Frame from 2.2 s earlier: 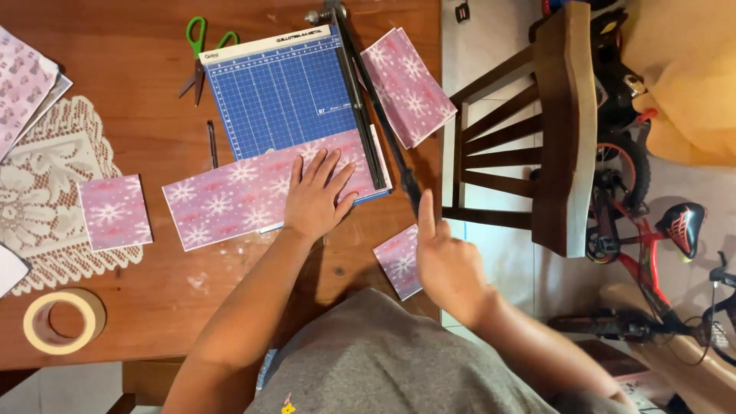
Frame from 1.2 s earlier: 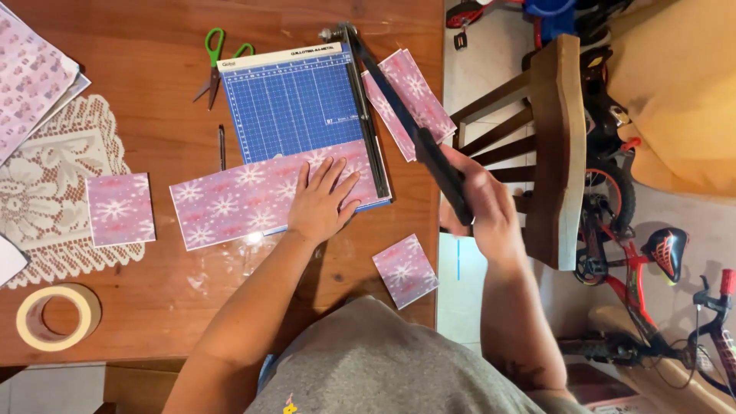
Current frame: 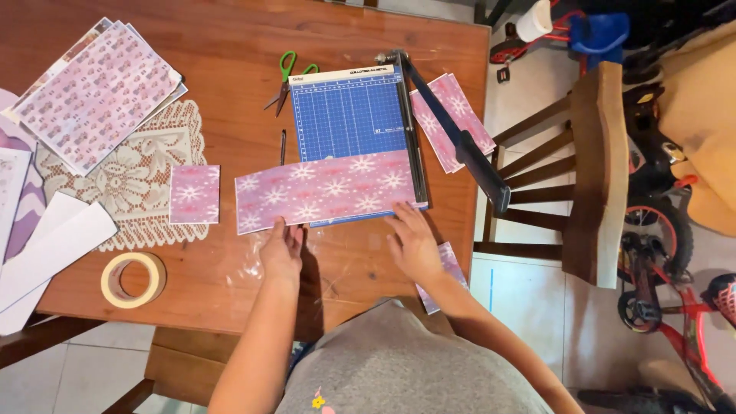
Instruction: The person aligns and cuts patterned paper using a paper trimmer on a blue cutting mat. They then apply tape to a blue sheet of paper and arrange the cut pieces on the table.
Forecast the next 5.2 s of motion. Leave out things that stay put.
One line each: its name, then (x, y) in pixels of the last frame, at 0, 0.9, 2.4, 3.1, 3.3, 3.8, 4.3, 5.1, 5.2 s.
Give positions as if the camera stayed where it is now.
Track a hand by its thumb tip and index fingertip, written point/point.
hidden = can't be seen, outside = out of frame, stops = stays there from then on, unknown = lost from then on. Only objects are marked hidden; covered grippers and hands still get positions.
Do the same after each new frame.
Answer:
long pink snowflake paper strip with blue back: (327, 192) (304, 281) (246, 251) stops
roll of masking tape: (133, 279) (133, 279) (253, 333) (277, 368) (280, 371) (284, 366) (292, 352) (316, 362) (315, 365)
left hand: (281, 216)/(283, 221) (255, 305)/(251, 303) (299, 351)/(277, 339) (322, 381)/(319, 365) (323, 385)/(319, 370) (325, 380)/(321, 366) (339, 367)/(327, 353) (331, 354)/(329, 339) (319, 353)/(337, 351)
right hand: (387, 236)/(385, 218) (372, 271)/(373, 267) (332, 279)/(333, 271) (328, 385)/(324, 371) (335, 393)/(328, 389) (332, 384)/(329, 378) (332, 370)/(332, 366) (323, 340)/(320, 340) (324, 315)/(326, 315)

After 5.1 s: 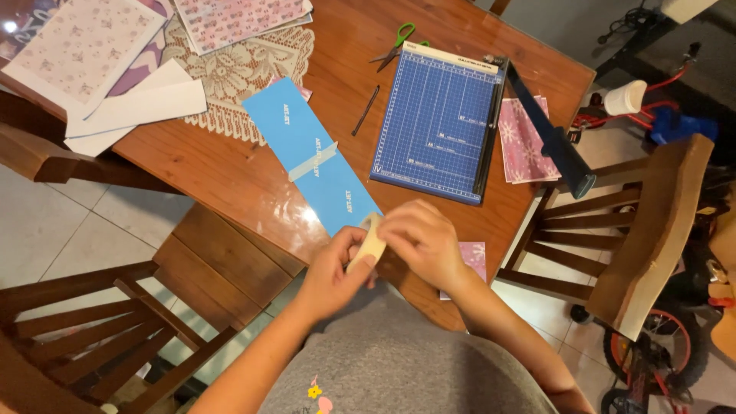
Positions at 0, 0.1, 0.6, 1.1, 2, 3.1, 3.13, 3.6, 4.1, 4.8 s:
roll of masking tape: (366, 250) (362, 254) (336, 260) (238, 243) (228, 193) stops
short piece of masking tape: hidden hidden (367, 248) (498, 193) (384, 230) (364, 237) stops
left hand: (373, 256)/(375, 245) (362, 252)/(376, 260) (347, 260)/(340, 260) (249, 239)/(242, 250) (355, 235)/(353, 234) (350, 245)/(348, 255) (350, 246)/(348, 255) (353, 246)/(349, 256) (353, 247)/(346, 256) (353, 264)/(346, 243)
right hand: (379, 232)/(377, 232) (382, 220)/(382, 221) (387, 233)/(386, 231) (527, 200)/(525, 202) (404, 228)/(408, 222) (378, 224)/(379, 224) (378, 224)/(379, 224) (377, 223)/(380, 223) (379, 225)/(384, 225) (392, 238)/(378, 221)

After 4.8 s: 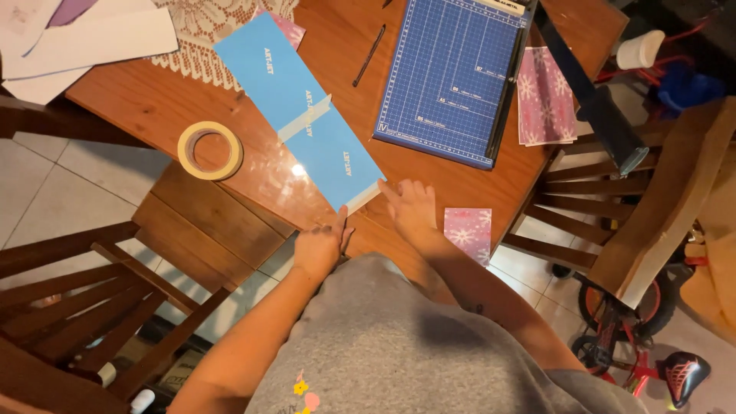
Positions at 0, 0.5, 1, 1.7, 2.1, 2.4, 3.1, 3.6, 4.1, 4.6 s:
long pink snowflake paper strip with blue back: (304, 115) (304, 115) (299, 116) (333, 174) (321, 195) (335, 183) stops
small pink snowflake paper square: (467, 236) (467, 236) (467, 236) (467, 236) (467, 236) (472, 241) (451, 234) (444, 229) (444, 230) (458, 251)
roll of masking tape: (209, 151) (209, 151) (209, 151) (193, 115) (199, 119) stops
short piece of masking tape: (363, 197) (359, 201) (362, 203) (442, 200) (451, 206) (461, 213) stops
left hand: (351, 230)/(344, 207) (341, 234)/(339, 213) (270, 184)/(254, 155) (237, 129)/(218, 99) (389, 240)/(403, 217) (394, 234)/(408, 220) (412, 231)/(418, 218) (413, 231)/(416, 216) (413, 233)/(415, 216) (441, 225)/(441, 220)
right hand: (392, 201)/(378, 183) (365, 181)/(385, 167) (369, 182)/(371, 182) (380, 240)/(386, 239) (468, 245)/(511, 240) (480, 253)/(496, 255) (468, 249)/(471, 248) (461, 244)/(464, 243) (461, 246)/(464, 244) (475, 231)/(478, 220)

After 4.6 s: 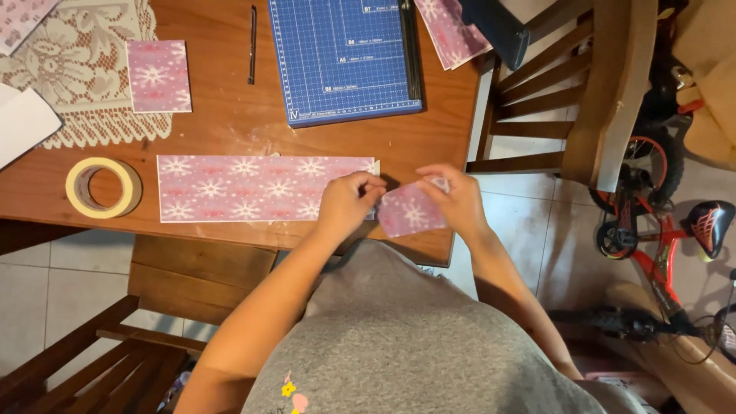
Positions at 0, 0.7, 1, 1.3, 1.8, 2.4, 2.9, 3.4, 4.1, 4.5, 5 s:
small pink snowflake paper square: (413, 208) (413, 188) (410, 194) (402, 192) stops
left hand: (386, 190)/(385, 185) (366, 196)/(371, 195) (363, 203)/(366, 191) (371, 206)/(372, 192) (369, 206)/(372, 193) (369, 207)/(373, 193) stops
right hand: (418, 183)/(418, 170) (424, 192)/(426, 189) (422, 193)/(424, 188) (416, 189)/(417, 187) stops

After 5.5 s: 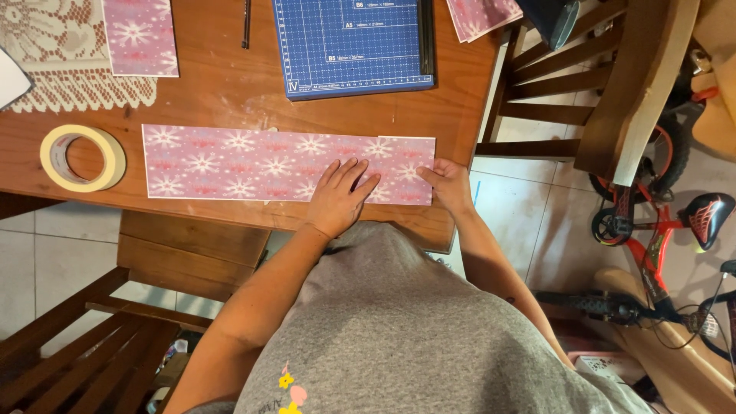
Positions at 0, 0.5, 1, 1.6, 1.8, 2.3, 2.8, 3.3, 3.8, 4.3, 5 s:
left hand: (367, 188)/(381, 175) (368, 186)/(377, 171) (378, 194)/(376, 170) (380, 197)/(375, 169) (381, 196)/(375, 169) (382, 196)/(375, 169) (382, 197)/(376, 169) (382, 196)/(380, 175) (382, 196)/(380, 175) (381, 197)/(379, 175) (378, 212)/(376, 189)
right hand: (420, 170)/(421, 167) (419, 170)/(421, 167) (416, 172)/(419, 165) (411, 176)/(420, 161) (412, 176)/(421, 162) (412, 175)/(422, 161) (413, 176)/(422, 161) (412, 176)/(422, 161) (412, 176)/(421, 161) (430, 162)/(454, 146) (379, 162)/(373, 143)

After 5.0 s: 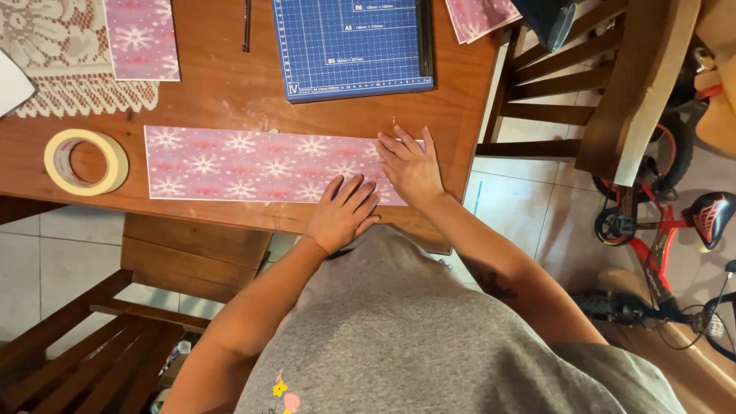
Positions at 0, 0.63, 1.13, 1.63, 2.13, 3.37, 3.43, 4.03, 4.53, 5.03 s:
long pink snowflake paper strip with blue back: (262, 167) (266, 188) (271, 196) (251, 190) (263, 179) (274, 152) (274, 152) (274, 152) (274, 152) (279, 158)
small pink snowflake paper square: (405, 173) (398, 166) (410, 189) (415, 198) (419, 190) (409, 187) (409, 187) (409, 187) (409, 187) (407, 180)
left hand: (382, 215)/(380, 192) (384, 222)/(384, 196) (254, 235)/(251, 206) (226, 208)/(234, 197) (247, 130)/(251, 108) (385, 219)/(388, 195) (385, 219)/(388, 195) (384, 219)/(387, 195) (381, 235)/(380, 209) (201, 174)/(180, 157)
right hand: (382, 165)/(376, 145) (378, 151)/(390, 109) (379, 250)/(378, 204) (389, 226)/(387, 207) (394, 172)/(387, 154) (386, 150)/(398, 158) (387, 145)/(398, 151) (380, 183)/(396, 189) (386, 164)/(399, 170) (362, 164)/(366, 165)

